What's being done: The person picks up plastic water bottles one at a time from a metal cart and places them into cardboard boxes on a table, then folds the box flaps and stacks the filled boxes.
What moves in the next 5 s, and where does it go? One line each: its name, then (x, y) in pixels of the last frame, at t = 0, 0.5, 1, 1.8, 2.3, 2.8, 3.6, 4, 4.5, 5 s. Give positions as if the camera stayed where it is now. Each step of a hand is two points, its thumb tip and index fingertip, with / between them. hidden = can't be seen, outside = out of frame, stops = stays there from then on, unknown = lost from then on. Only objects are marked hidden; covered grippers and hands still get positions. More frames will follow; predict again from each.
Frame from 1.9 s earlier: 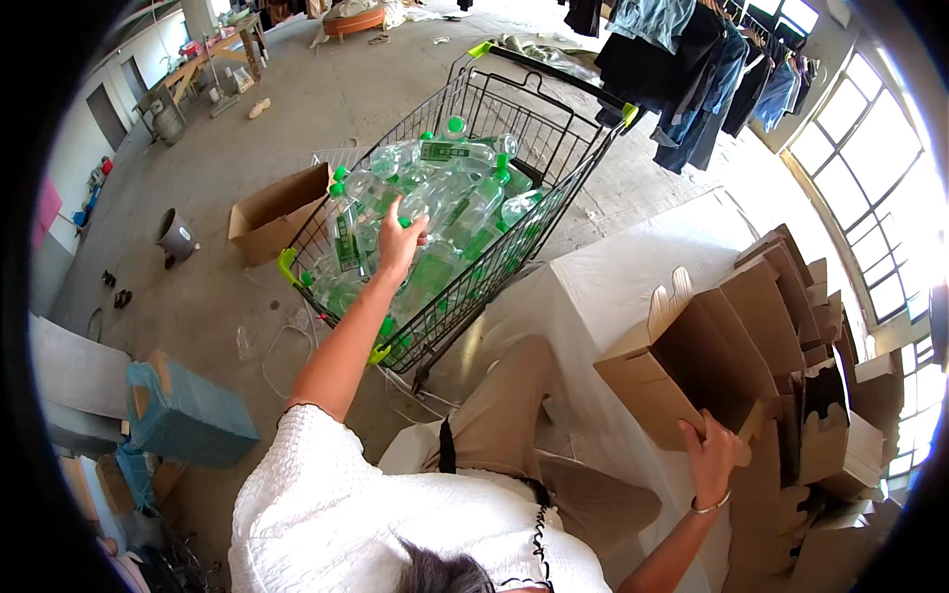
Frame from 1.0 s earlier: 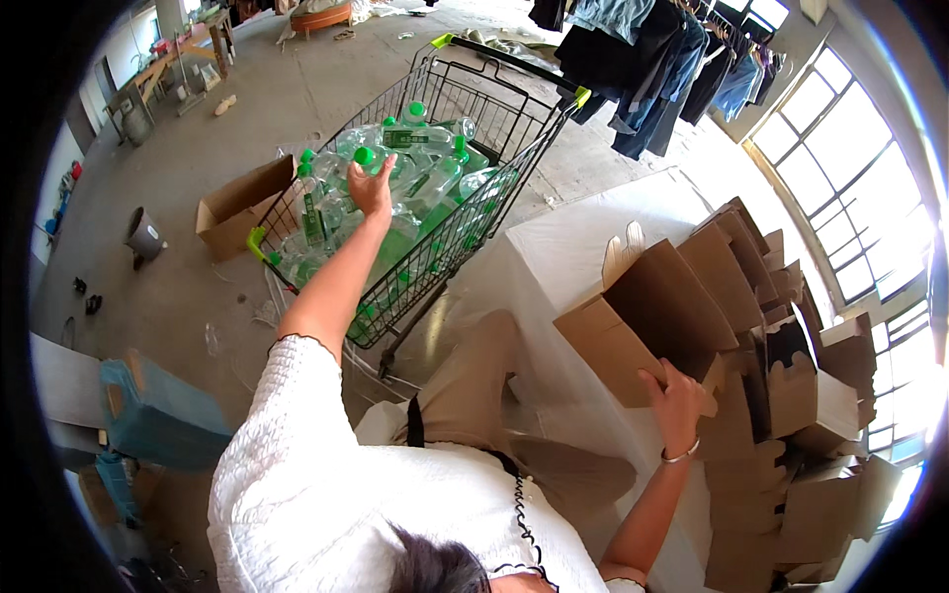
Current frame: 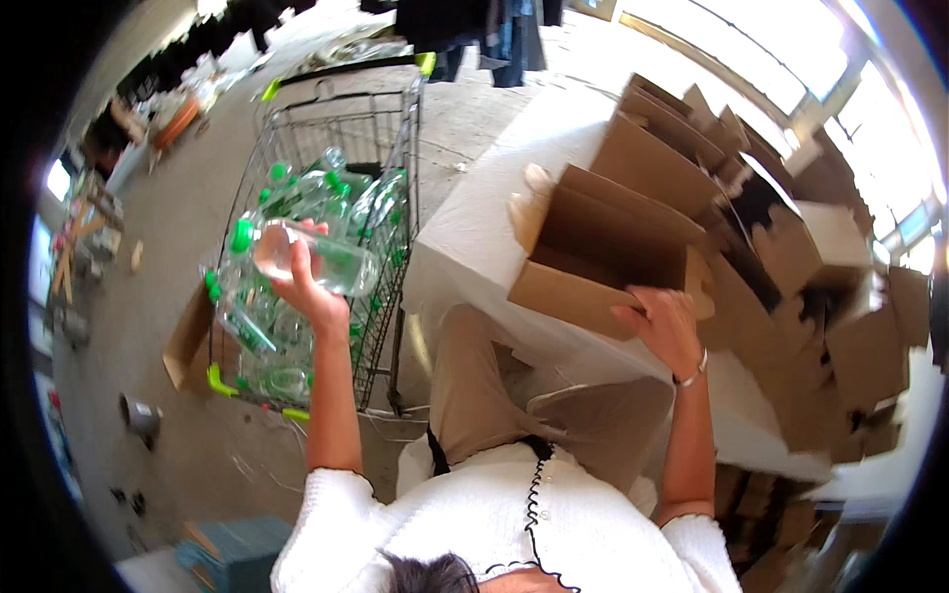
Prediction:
clear water bottle with green cap: (308, 258) (550, 212) (669, 247) (636, 267) (614, 279) (614, 279) (614, 279) (614, 279) hidden hidden
left hand: (294, 242)/(280, 224) (512, 194)/(473, 129) (638, 262)/(644, 215) (600, 256)/(609, 236) (527, 241)/(514, 203) (535, 253)/(552, 224) (536, 318)/(558, 255) (543, 277)/(557, 238) (569, 257)/(536, 198) (555, 262)/(533, 208)
right hand: (620, 310)/(630, 297) (606, 309)/(615, 305) (597, 307)/(606, 305) (603, 304)/(612, 302) (609, 309)/(623, 301) (609, 311)/(627, 307) (634, 248)/(659, 214) (729, 319)/(732, 306) (673, 286)/(683, 264) (664, 282)/(657, 270)

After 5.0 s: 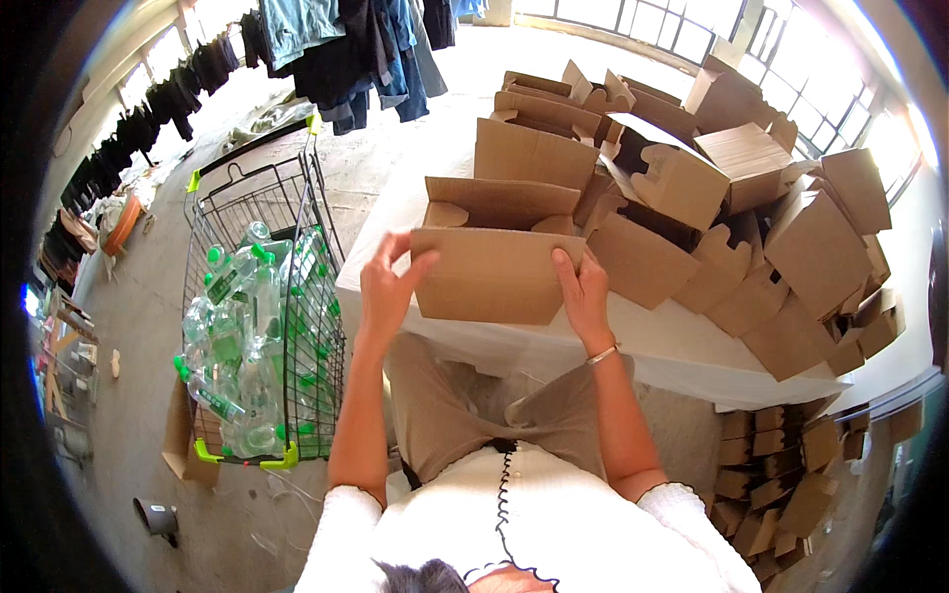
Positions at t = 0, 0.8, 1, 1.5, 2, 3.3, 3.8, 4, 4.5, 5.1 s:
brown cardboard box: (494, 256) (499, 258) (500, 257) (481, 258) (480, 268) (404, 264) (380, 122) (403, 100) (440, 71) (479, 82)
left hand: (443, 267)/(415, 225) (454, 245)/(446, 226) (448, 249)/(445, 224) (424, 261)/(422, 234) (402, 254)/(419, 246) (336, 290)/(352, 270) (336, 160)/(349, 150) (363, 125)/(372, 121) (407, 86)/(408, 84) (444, 88)/(433, 86)
right hand: (557, 254)/(553, 245) (590, 252)/(566, 259) (591, 246)/(561, 252) (574, 215)/(536, 240) (563, 241)/(538, 256) (496, 224)/(466, 234) (442, 77)/(453, 85) (452, 64)/(463, 77) (485, 46)/(494, 50) (522, 60)/(523, 63)

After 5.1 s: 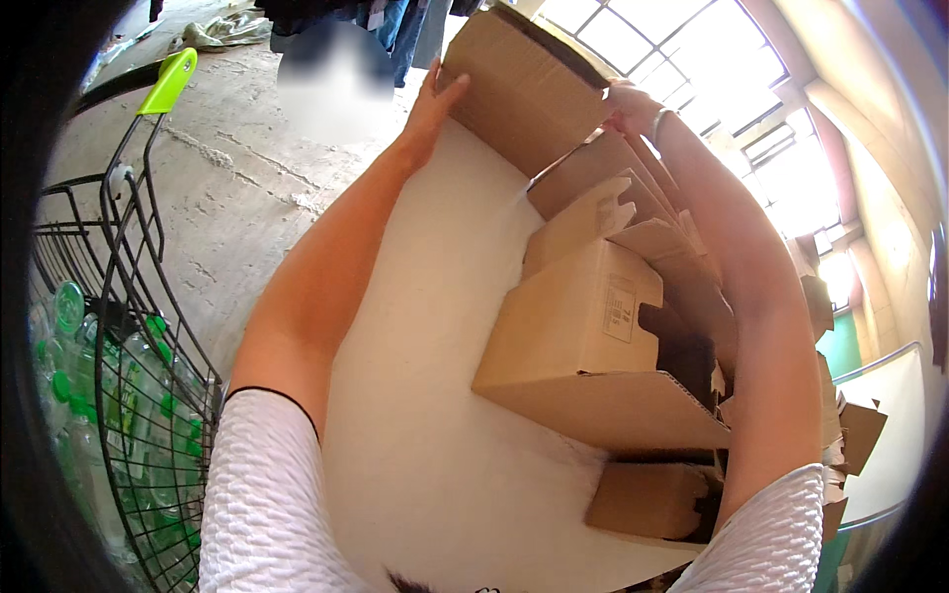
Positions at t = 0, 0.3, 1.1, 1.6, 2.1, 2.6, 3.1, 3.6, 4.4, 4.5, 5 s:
brown cardboard box: (586, 170) (586, 170) (586, 170) (586, 170) (586, 170) (586, 170) (714, 92) hidden outside outside outside
left hand: (466, 78)/(442, 64) (473, 114)/(452, 82) (488, 137)/(473, 107) (489, 137)/(474, 111) (482, 137)/(468, 107) (476, 154)/(477, 119) (485, 213)/(473, 176) (410, 383)/(387, 318) outside outside (457, 581)/(425, 539)
right hand: (600, 93)/(594, 96) (540, 103)/(558, 49) (571, 98)/(583, 51) (554, 119)/(569, 98) (565, 101)/(582, 80) (649, 169)/(654, 150) (763, 100)/(757, 86) unknown

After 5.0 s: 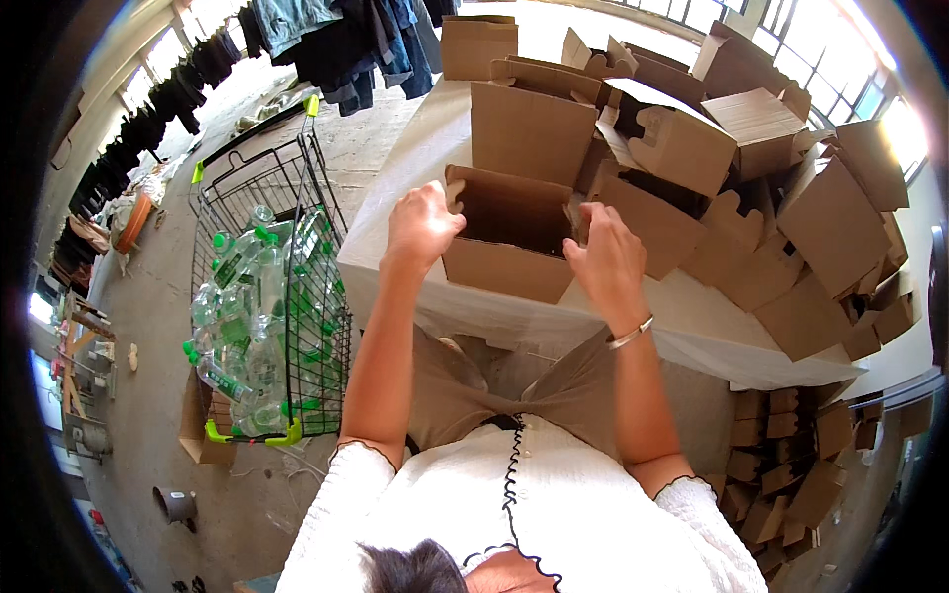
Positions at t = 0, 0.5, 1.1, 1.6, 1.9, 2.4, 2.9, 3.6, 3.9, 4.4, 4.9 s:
brown cardboard box: (509, 233) (510, 233) (498, 215) (501, 216) (501, 216) (493, 221) (488, 216) (468, 223) (459, 218) (471, 222) (480, 217)
clear water bottle with green cap: hidden hidden (259, 277) (276, 265) (271, 266) (236, 277) (386, 184) (502, 191) (493, 201) (483, 212) (472, 224)
left hand: (450, 216)/(435, 196) (429, 238)/(433, 232) (308, 273)/(291, 264) (293, 278)/(264, 276) (285, 278)/(266, 279) (228, 279)/(231, 262) (413, 207)/(375, 163) (480, 223)/(490, 167) (474, 228)/(484, 186) (470, 225)/(470, 219) (465, 273)/(411, 213)
right hand: (574, 236)/(583, 213) (595, 233)/(590, 224) (586, 216)/(580, 202) (611, 258)/(588, 262) (589, 253)/(581, 250) (503, 239)/(493, 207) (512, 252)/(512, 249) (517, 239)/(514, 230) (527, 231)/(535, 203) (525, 242)/(526, 218) (524, 239)/(550, 183)

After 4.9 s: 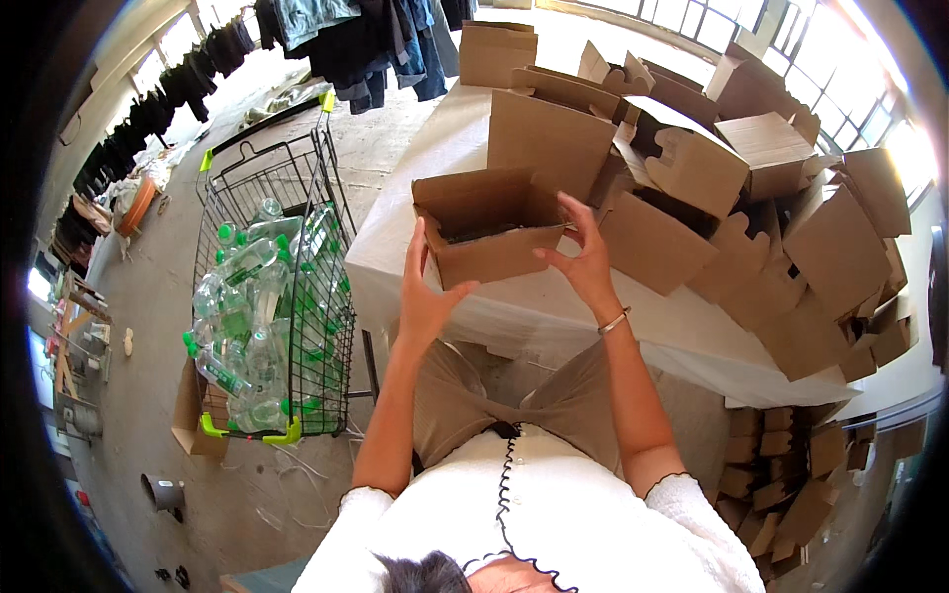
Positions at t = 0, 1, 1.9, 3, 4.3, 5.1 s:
brown cardboard box: (489, 225) (490, 245) (500, 240) (476, 96) (507, 21) (509, 21)
left hand: (474, 282)/(423, 219) (462, 222)/(447, 210) (431, 236)/(426, 198) (411, 228)/(412, 210) (445, 261)/(434, 231) (444, 262)/(433, 232)
right hand: (534, 251)/(563, 196) (547, 231)/(564, 218) (550, 217)/(538, 224) (596, 86)/(544, 97) (539, 2)/(551, 22) (536, 7)/(547, 10)

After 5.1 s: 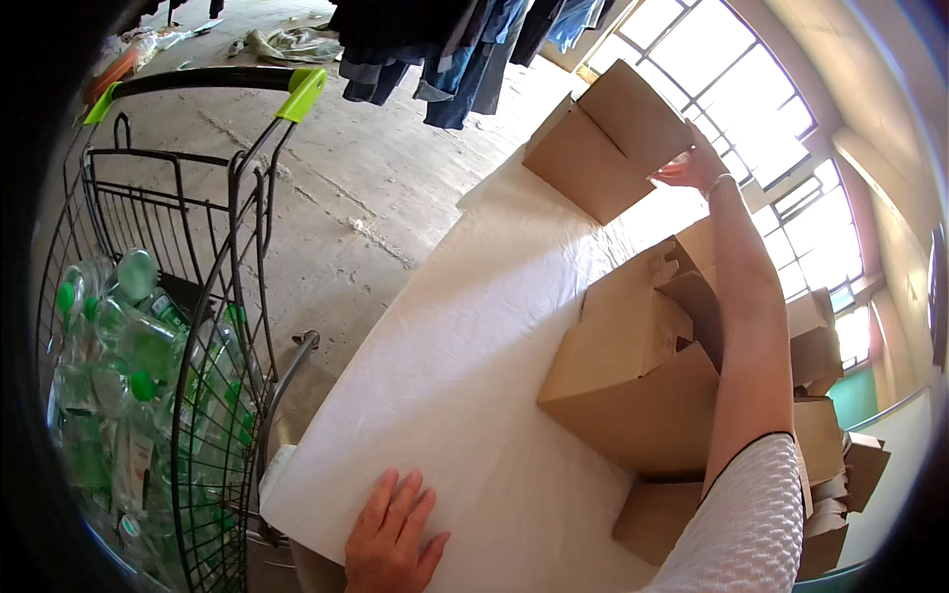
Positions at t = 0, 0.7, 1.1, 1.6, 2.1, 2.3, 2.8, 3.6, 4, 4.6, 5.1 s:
brown cardboard box: (635, 378) (635, 378) (635, 378) (635, 378) (635, 378) (635, 378) (656, 376) (548, 503) (507, 548) (535, 544) (536, 535)
left hand: (438, 537)/(430, 494) (441, 539)/(428, 494) (440, 538)/(428, 493) (439, 538)/(429, 495) (443, 526)/(430, 489) (446, 519)/(434, 483) (431, 481)/(424, 448) outside outside outside outside
right hand: (679, 122)/(672, 125) (679, 136)/(672, 131) (683, 144)/(676, 139) (674, 133)/(669, 127) (697, 122)/(692, 122) (724, 122)/(721, 126) (724, 409)/(739, 384) outside outside outside outside

